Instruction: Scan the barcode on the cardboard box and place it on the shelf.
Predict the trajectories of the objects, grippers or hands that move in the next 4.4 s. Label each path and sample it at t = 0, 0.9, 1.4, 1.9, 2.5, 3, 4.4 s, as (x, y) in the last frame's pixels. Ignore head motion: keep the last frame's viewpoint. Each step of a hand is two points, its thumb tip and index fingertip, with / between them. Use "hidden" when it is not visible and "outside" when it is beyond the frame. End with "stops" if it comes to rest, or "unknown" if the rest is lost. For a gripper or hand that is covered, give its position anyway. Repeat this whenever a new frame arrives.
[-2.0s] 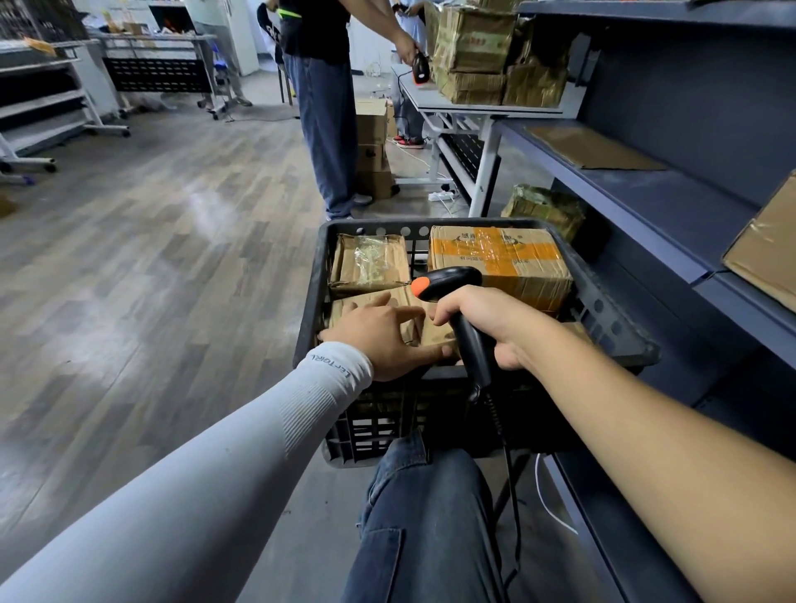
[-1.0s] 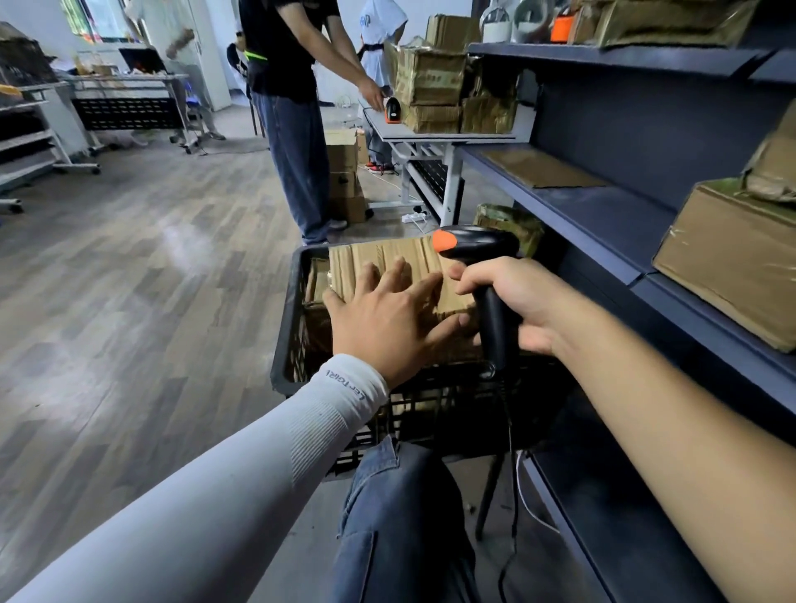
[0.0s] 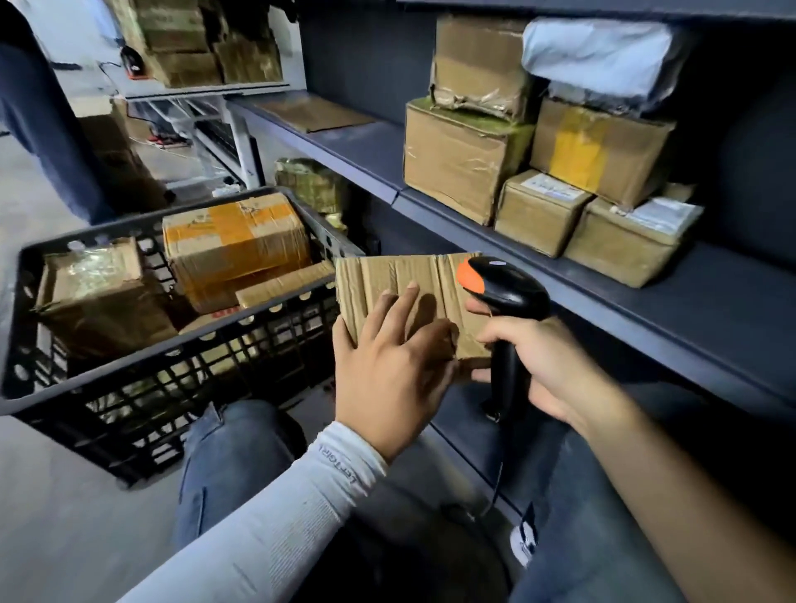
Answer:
black and orange barcode scanner: (505, 311) (562, 410) (566, 418) (568, 420) (560, 409) (572, 400) (564, 383)
small creased cardboard box with white label: (413, 308) (471, 412) (467, 424) (468, 408) (458, 398) (467, 403) (470, 414)
left hand: (452, 360)/(442, 328) (383, 359)/(409, 372) (408, 391)/(415, 399) (409, 424)/(420, 378) (400, 395)/(396, 377) (407, 369)/(430, 376) (435, 423)/(428, 411)
right hand: (471, 338)/(464, 307) (529, 418)/(529, 416) (530, 422)/(526, 427) (531, 414)/(530, 417) (525, 393)/(519, 404) (531, 397)/(544, 394) (527, 387)/(535, 389)

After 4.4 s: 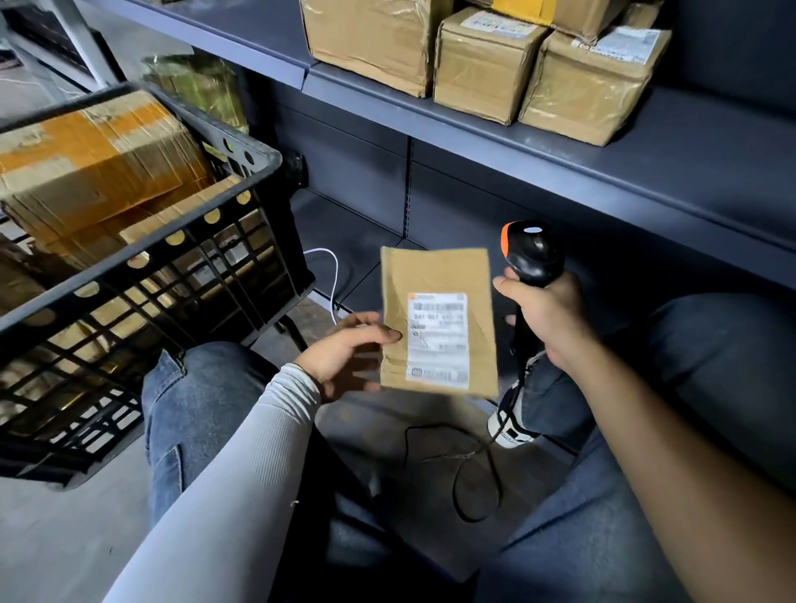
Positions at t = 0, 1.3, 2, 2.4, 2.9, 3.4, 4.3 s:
black and orange barcode scanner: (531, 267) (486, 296) (501, 258) (588, 227) outside outside outside
small creased cardboard box with white label: (438, 321) (389, 278) (396, 225) (460, 201) (756, 143) outside outside
left hand: (401, 338)/(391, 327) (359, 294)/(360, 298) (326, 223)/(378, 208) (369, 160)/(446, 163) (606, 101)/(636, 80) (729, 99)/(687, 81) (759, 186)/outside
right hand: (493, 279)/(501, 280) (452, 312)/(457, 300) (451, 280)/(456, 260) (518, 251)/(526, 261) (760, 234)/outside outside outside

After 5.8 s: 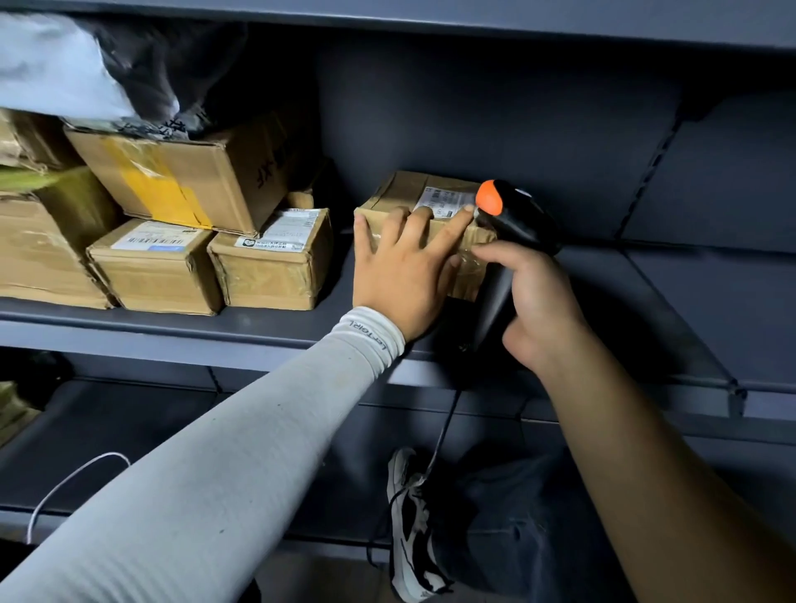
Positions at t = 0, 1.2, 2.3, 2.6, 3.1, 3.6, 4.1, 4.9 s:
black and orange barcode scanner: (510, 239) (438, 237) (374, 271) (212, 320) outside hidden hidden hidden
small creased cardboard box with white label: (425, 226) (390, 208) (383, 222) stops
left hand: (453, 258)/(460, 207) (409, 233)/(407, 178) (304, 288)/(284, 218) (84, 353)/(35, 277) outside unknown
right hand: (465, 250)/(459, 233) (412, 240)/(410, 238) (331, 297)/(332, 290) (164, 358)/(185, 342) outside unknown

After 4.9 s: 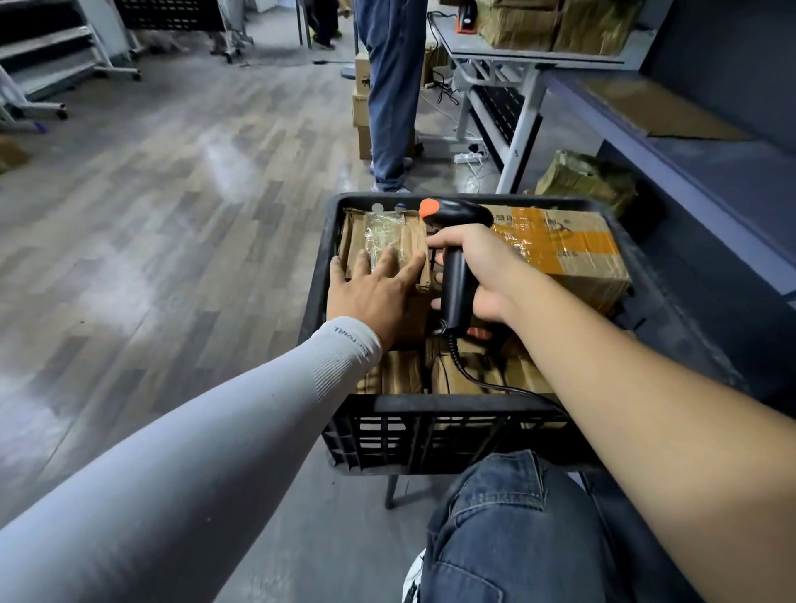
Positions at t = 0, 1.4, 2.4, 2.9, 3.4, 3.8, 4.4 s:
black and orange barcode scanner: (456, 242) (608, 221) outside outside outside hidden outside
taped cardboard box with label marked 69: (383, 264) (417, 182) (667, 231) (628, 264) (668, 321) outside outside
left hand: (410, 291)/(421, 245) (477, 249)/(515, 153) outside (721, 149)/(687, 181) outside outside outside
right hand: (424, 246)/(422, 252) (560, 209)/(528, 214) outside outside outside outside outside

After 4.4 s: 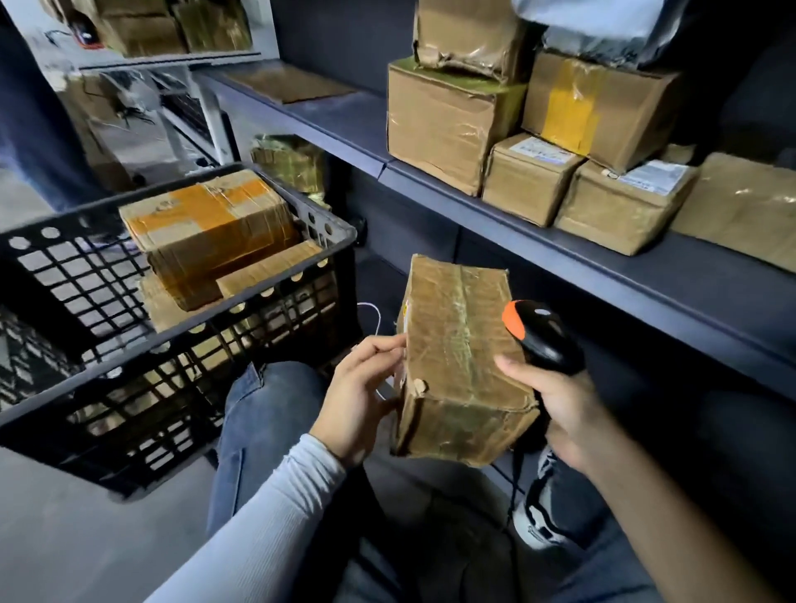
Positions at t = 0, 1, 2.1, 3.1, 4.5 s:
black and orange barcode scanner: (545, 351) (553, 378) (582, 381) (524, 384) (539, 395)
taped cardboard box with label marked 69: (463, 361) (459, 375) (488, 359) (455, 353) (448, 340)
left hand: (398, 355)/(409, 351) (399, 338)/(421, 355) (431, 363)/(439, 346) (425, 367)/(412, 324) (411, 345)/(414, 334)
right hand: (487, 364)/(500, 331) (515, 394)/(526, 389) (534, 383)/(528, 382) (490, 388)/(491, 389) (500, 395)/(508, 391)

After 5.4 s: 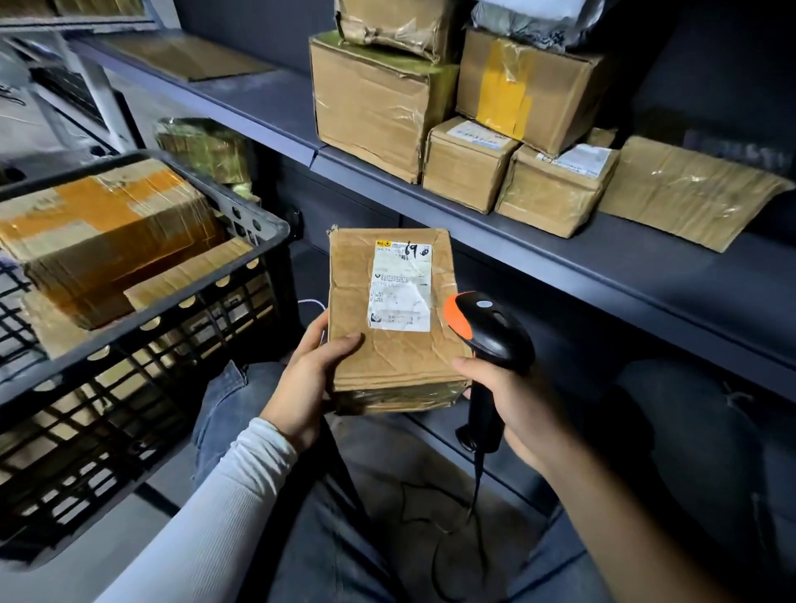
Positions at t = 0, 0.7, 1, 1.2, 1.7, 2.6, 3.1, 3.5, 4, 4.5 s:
black and orange barcode scanner: (489, 348) (535, 347) (663, 356) outside outside outside outside outside outside outside
taped cardboard box with label marked 69: (396, 318) (422, 308) (479, 319) (553, 293) (775, 304) outside outside (782, 240) (728, 215) (728, 212)
left hand: (360, 339)/(359, 309) (371, 333)/(386, 297) (393, 320)/(415, 281) (444, 307)/(460, 257) (692, 291)/(655, 257) outside/(795, 285) outside outside (774, 243)/(753, 193) (772, 236)/(747, 189)
right hand: (443, 360)/(452, 340) (482, 362)/(492, 328) (573, 362)/(588, 330) (682, 357)/(712, 320) outside outside outside outside outside outside

